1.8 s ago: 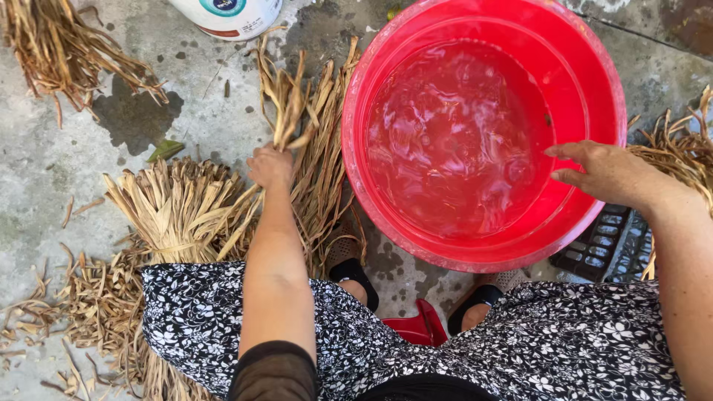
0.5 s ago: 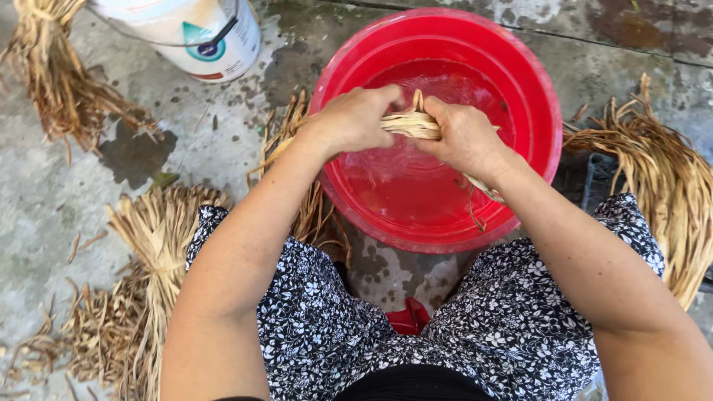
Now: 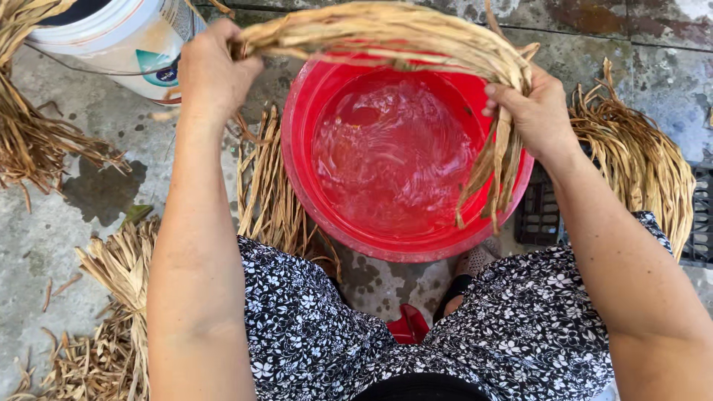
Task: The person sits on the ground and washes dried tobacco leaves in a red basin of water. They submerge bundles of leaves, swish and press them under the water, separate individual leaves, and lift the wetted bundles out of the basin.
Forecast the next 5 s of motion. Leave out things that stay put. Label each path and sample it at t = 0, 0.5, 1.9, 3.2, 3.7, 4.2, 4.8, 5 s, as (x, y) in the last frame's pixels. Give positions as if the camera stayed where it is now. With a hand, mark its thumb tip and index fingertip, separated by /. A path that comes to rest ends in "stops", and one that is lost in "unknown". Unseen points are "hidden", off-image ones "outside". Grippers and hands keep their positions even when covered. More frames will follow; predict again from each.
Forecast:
small bundle of long dried tan leaves: (390, 30) (409, 98) (400, 123) (416, 127) (416, 139) (411, 136) (400, 132) (412, 139)
left hand: (265, 60)/(248, 47) (363, 128)/(357, 109) (410, 163)/(422, 167) (388, 167)/(383, 184) (400, 163)/(419, 174) (405, 164)/(422, 178) (400, 174)/(390, 167) (415, 223)/(418, 207)
right hand: (487, 87)/(488, 76) (451, 145)/(472, 145) (412, 156)/(405, 164) (412, 169)/(425, 165) (407, 172)/(399, 178) (410, 161)/(421, 166) (425, 159)/(418, 168) (438, 145)/(420, 155)

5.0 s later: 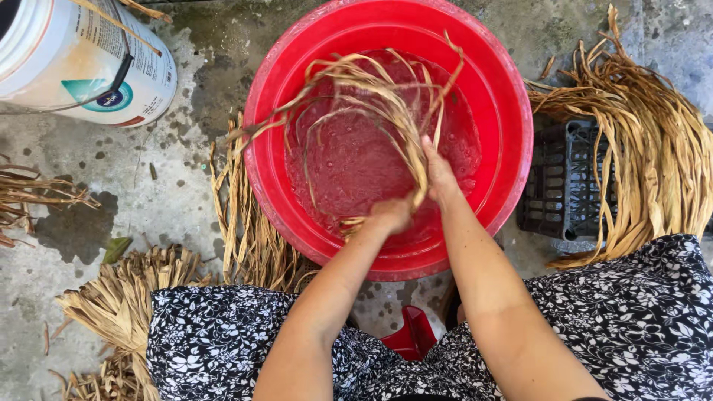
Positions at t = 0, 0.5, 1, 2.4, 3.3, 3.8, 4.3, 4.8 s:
small bundle of long dried tan leaves: (399, 123) (366, 161) (364, 162) (376, 201) (414, 204) (396, 206) (393, 218) (397, 221)
left hand: (411, 213)/(413, 194) (353, 132)/(384, 128) (356, 143)/(380, 135) (347, 131)/(383, 146) (406, 158)/(419, 158) (351, 135)/(365, 141) (359, 145)/(372, 148) (358, 147)/(386, 154)
right hand: (427, 128)/(409, 140) (362, 151)/(375, 136) (365, 160)/(377, 139) (366, 164)/(371, 157) (428, 134)/(440, 125) (353, 158)/(359, 152) (356, 157)/(361, 152) (347, 171)/(342, 154)

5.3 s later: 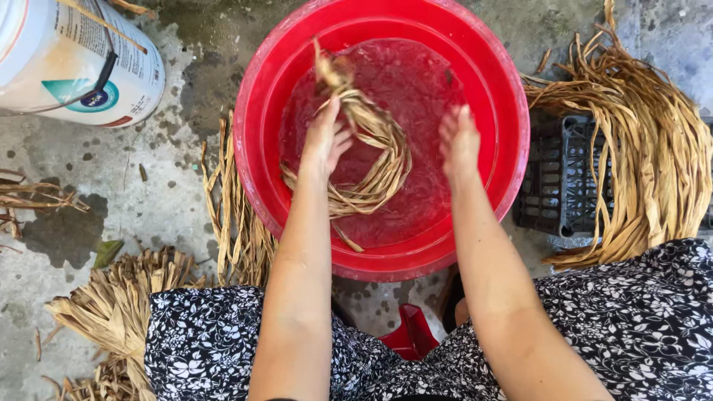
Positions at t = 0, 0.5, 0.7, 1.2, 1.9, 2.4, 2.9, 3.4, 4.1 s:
small bundle of long dried tan leaves: (390, 162) (402, 143) (366, 144) (355, 140) (398, 124) (404, 117) (398, 96) (405, 88) (408, 71)
left hand: (337, 93)/(342, 98) (384, 152)/(392, 159) (345, 127)/(384, 128) (339, 139)/(361, 133) (388, 162)/(394, 175) (386, 142)/(406, 145) (289, 110)/(283, 91) (232, 281)/(237, 274) (295, 275)/(299, 272)
right hand: (458, 98)/(444, 99) (404, 132)/(410, 136) (357, 157)/(366, 154) (357, 153)/(363, 143) (395, 151)/(392, 163) (399, 141)/(387, 141) (404, 152)/(423, 141) (406, 153)/(411, 147) (411, 146)/(414, 137)

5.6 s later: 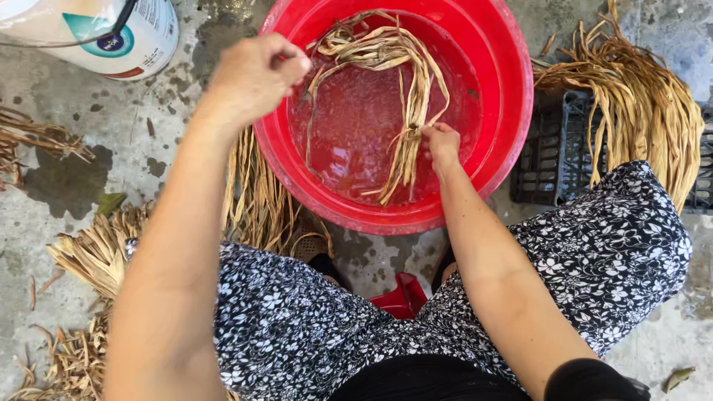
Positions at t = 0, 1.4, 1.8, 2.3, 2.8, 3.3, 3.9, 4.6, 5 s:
small bundle of long dried tan leaves: (419, 69) (415, 75) (418, 72) (421, 73) (420, 74) (418, 67) (416, 67) (405, 74) (406, 75)
left hand: (300, 67)/(295, 70) (373, 132)/(370, 140) (388, 122)/(396, 122) (370, 130)/(369, 136) (400, 143)/(405, 148) (370, 122)/(373, 125) (373, 138)/(375, 146) (367, 146)/(362, 146) (369, 139)/(368, 146)
right hand: (418, 121)/(417, 126) (424, 122)/(428, 124) (418, 111)/(418, 109) (410, 156)/(415, 145) (408, 104)/(403, 114) (395, 141)/(400, 149) (416, 119)/(408, 115) (363, 154)/(359, 160) (409, 141)/(420, 139)

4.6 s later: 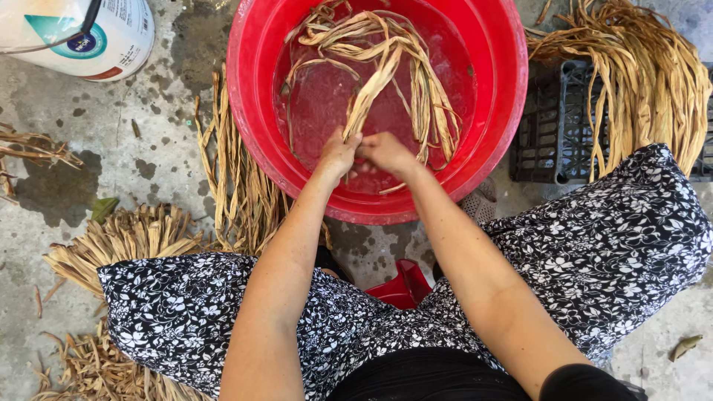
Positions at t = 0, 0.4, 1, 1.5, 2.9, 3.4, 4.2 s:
small bundle of long dried tan leaves: (394, 53) (395, 55) (385, 58) (381, 55) (361, 63) (354, 39) (329, 31)
left hand: (360, 133)/(355, 132) (361, 125)/(361, 133) (372, 125)/(373, 128) (366, 120)/(364, 121) (342, 105)/(339, 100) (308, 63)/(309, 61) (150, 40)/(165, 46)
right hand: (356, 141)/(353, 148) (403, 124)/(415, 121) (365, 144)/(362, 139) (397, 115)/(396, 118) (405, 149)/(402, 144) outside outside

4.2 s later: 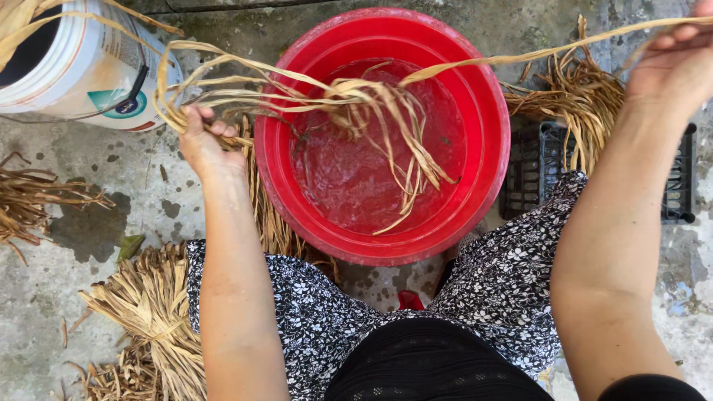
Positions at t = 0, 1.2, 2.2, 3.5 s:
small bundle of long dried tan leaves: (340, 96) (364, 93) (372, 111) (332, 101)
left hand: (185, 102)/(197, 106) (356, 117)/(363, 122) (379, 151)/(376, 152) (317, 100)/(325, 105)
right hand: outside/(692, 13) (455, 31)/(449, 35) (388, 162)/(387, 155) (407, 171)/(404, 175)

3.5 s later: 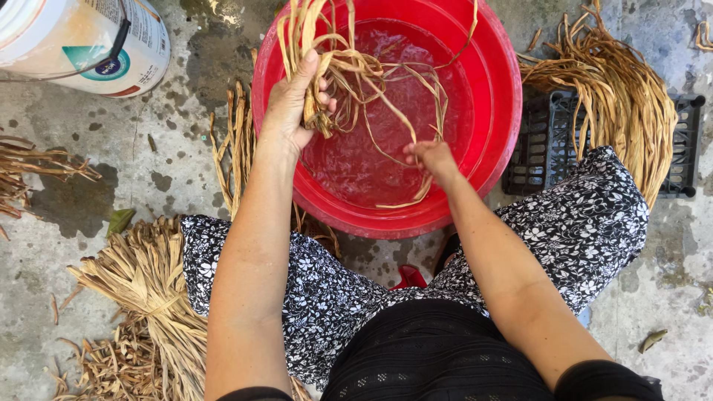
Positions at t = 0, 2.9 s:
left hand: (317, 63)/(325, 70) (338, 72)/(340, 60)
right hand: (407, 144)/(404, 149) (471, 32)/(452, 40)

